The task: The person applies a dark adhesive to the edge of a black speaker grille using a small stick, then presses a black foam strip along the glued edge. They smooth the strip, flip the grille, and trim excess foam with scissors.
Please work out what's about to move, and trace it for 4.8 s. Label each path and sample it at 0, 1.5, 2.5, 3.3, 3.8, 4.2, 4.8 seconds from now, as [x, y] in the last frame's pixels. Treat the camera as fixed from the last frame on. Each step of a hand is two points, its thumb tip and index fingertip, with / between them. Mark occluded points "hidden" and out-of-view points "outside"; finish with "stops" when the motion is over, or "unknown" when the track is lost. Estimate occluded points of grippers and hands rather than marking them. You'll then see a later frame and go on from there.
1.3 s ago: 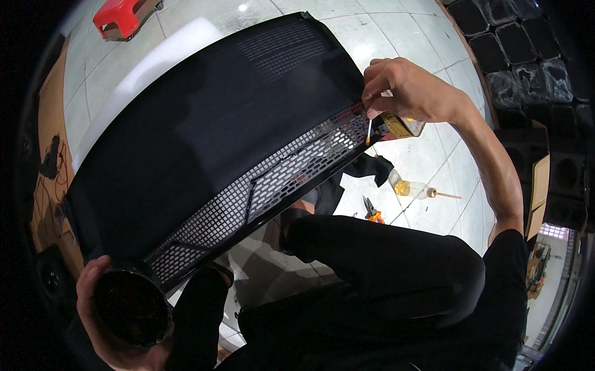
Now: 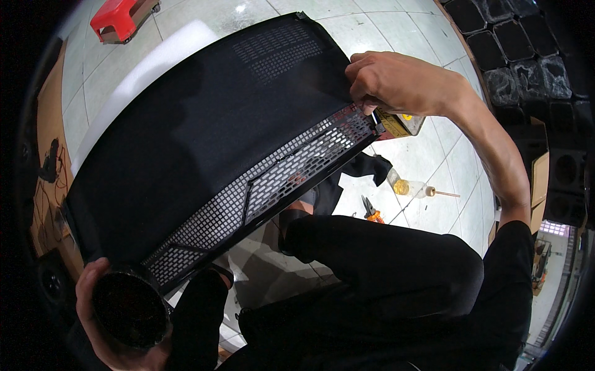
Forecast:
small white applicator stick: [375, 118] [371, 105] [371, 114] [361, 118] [361, 119] [362, 119] [350, 127]
left hand: [156, 328]/[89, 266] [160, 332]/[89, 270] [162, 332]/[88, 278] stops
right hand: [368, 107]/[364, 101] [383, 95]/[385, 89] [377, 128]/[391, 134] [366, 135]/[381, 144] [370, 135]/[381, 143] [373, 134]/[382, 143] [365, 139]/[375, 148]

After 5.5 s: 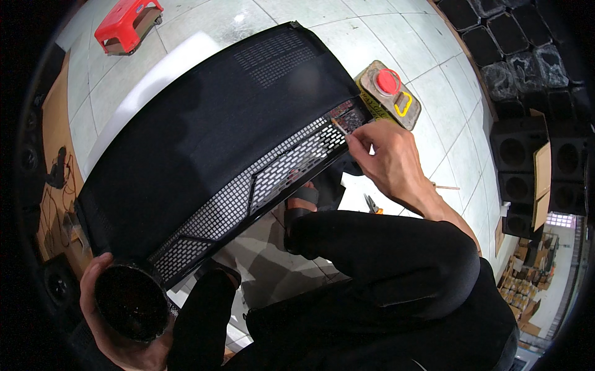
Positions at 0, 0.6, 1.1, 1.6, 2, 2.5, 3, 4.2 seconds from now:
small white applicator stick: [340, 128] [332, 136] [324, 139] [325, 139] [336, 123] [326, 126] [324, 127] [316, 132]
left hand: [173, 321]/[95, 261] [170, 320]/[94, 262] [163, 318]/[92, 262] [168, 321]/[93, 264] [170, 323]/[92, 262] [166, 318]/[91, 263] stops
right hand: [354, 142]/[363, 146] [348, 148]/[353, 147] [340, 151]/[346, 147] [344, 152]/[347, 146] [356, 121]/[354, 117] [349, 119]/[344, 114] [342, 115]/[337, 109] [342, 125]/[336, 119]

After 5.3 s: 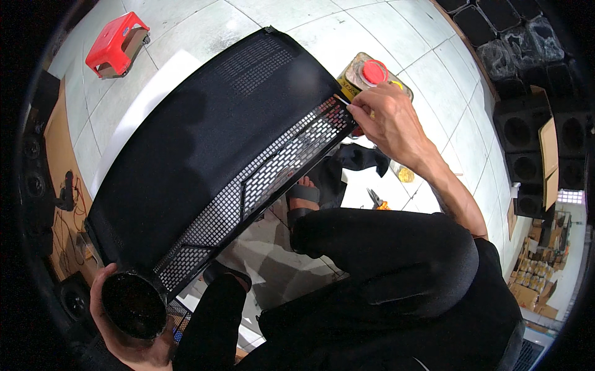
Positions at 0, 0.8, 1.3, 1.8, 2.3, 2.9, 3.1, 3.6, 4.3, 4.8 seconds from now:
small dark glue cup: [135, 303] [133, 304] [136, 305] [135, 307] [137, 306] [137, 305] [136, 306] [139, 322] outside [153, 366]
small white applicator stick: [342, 101] [347, 104] [353, 112] [357, 112] [353, 106] [358, 109] [355, 108] [372, 53] [189, 320] [199, 312]
left hand: [165, 318]/[98, 271] [161, 315]/[98, 272] [169, 317]/[100, 272] [172, 323]/[101, 275] [167, 318]/[100, 276] [162, 319]/[101, 276] [161, 320]/[99, 278] [185, 304]/[122, 255] [197, 322]/[129, 302] [191, 320]/[121, 295]
right hand: [357, 108]/[362, 110] [361, 111]/[367, 113] [367, 118]/[374, 123] [369, 111]/[375, 111] [349, 91]/[353, 88] [353, 98]/[357, 97] [351, 91]/[353, 88] [410, 45]/[396, 39] [205, 327]/[195, 316] [224, 324]/[203, 306]

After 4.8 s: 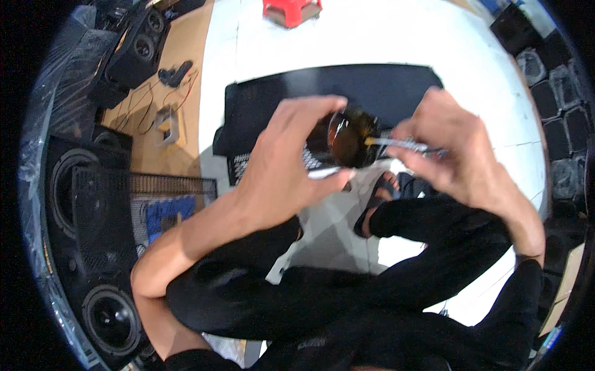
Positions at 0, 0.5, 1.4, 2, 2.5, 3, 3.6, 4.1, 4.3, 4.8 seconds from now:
small dark glue cup: [346, 139] [240, 69] [229, 220] stops
small white applicator stick: [390, 143] [273, 55] hidden hidden hidden hidden hidden hidden hidden hidden
left hand: [335, 171]/[337, 103] [257, 104]/[230, 52] [245, 220]/[224, 221] [240, 227]/[229, 227] [252, 222]/[250, 223] [258, 220]/[256, 226] [185, 195]/[190, 197] [191, 211]/[209, 226] [244, 217]/[255, 232] [284, 186]/[292, 198]
right hand: [402, 156]/[403, 137] [448, 94]/[438, 69] [418, 91]/[413, 79] [435, 106]/[432, 96] [426, 139]/[425, 130] [425, 122]/[428, 119] [424, 117]/[422, 112] [440, 106]/[441, 111] [443, 100]/[444, 106] [448, 100]/[448, 106]

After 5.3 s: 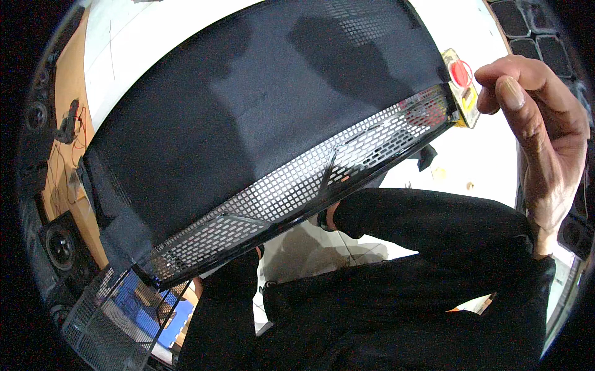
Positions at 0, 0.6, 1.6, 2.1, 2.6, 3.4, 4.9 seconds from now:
black foam fabric sheet: [256, 104] [256, 104] [256, 104] [228, 85] [226, 89] [221, 116] [225, 114]
left hand: [222, 187]/[237, 197] [221, 186]/[235, 195] [113, 260]/[95, 243] [133, 224]/[118, 209] [132, 229]/[109, 202] [151, 287]/[147, 280] [160, 284]/[154, 277]
right hand: [501, 87]/[480, 84] [524, 68]/[496, 59] [228, 227]/[214, 196] [154, 194]/[144, 183] [148, 219]/[146, 204] [188, 280]/[179, 267] [200, 278]/[197, 268]

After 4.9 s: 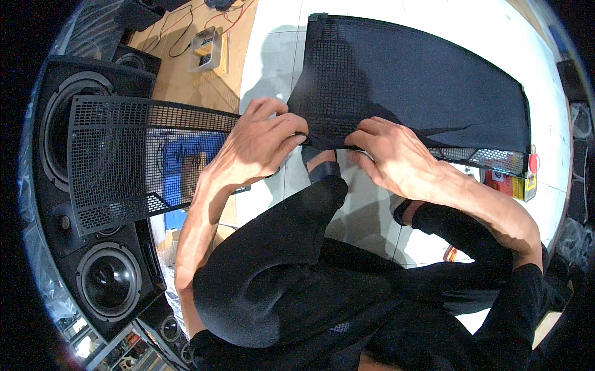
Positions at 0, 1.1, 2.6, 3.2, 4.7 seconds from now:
black foam fabric sheet: [407, 89] [410, 90] [417, 91] [427, 97] [427, 97]
left hand: [296, 142]/[301, 131] [307, 147]/[321, 99] [332, 163]/[345, 120] [393, 159]/[393, 141] [386, 164]/[408, 139]
right hand: [358, 158]/[360, 150] [334, 150]/[332, 121] [428, 137]/[423, 115] [439, 154]/[440, 148] [432, 163]/[428, 144]

